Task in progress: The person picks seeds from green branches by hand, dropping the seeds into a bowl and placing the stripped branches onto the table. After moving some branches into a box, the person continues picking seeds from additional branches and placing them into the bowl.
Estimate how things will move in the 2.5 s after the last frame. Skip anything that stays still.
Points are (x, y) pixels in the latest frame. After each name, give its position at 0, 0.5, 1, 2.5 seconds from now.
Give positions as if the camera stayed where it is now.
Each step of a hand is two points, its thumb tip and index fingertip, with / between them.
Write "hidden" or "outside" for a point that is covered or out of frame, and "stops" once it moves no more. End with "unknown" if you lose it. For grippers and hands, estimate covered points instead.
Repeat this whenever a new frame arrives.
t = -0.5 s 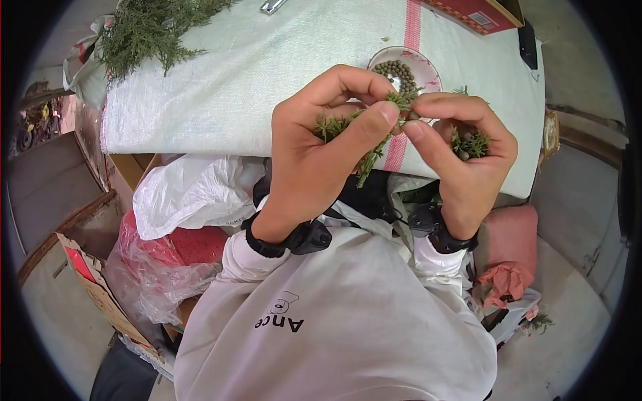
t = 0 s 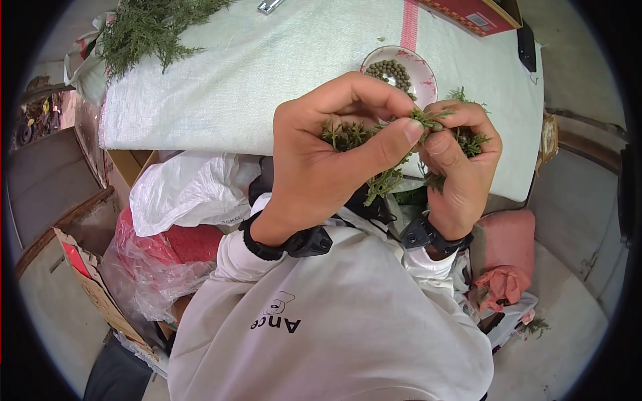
green cypress branch: (379, 148) (376, 147) (368, 136) (367, 133)
small bunch of green sprigs: (463, 146) (461, 147) (453, 144) (435, 142)
left hand: (410, 128)/(405, 112) (409, 126)/(405, 114) (400, 113)/(398, 101) (391, 107)/(391, 100)
right hand: (420, 138)/(433, 113) (420, 139)/(428, 114) (416, 132)/(420, 112) (405, 125)/(413, 107)

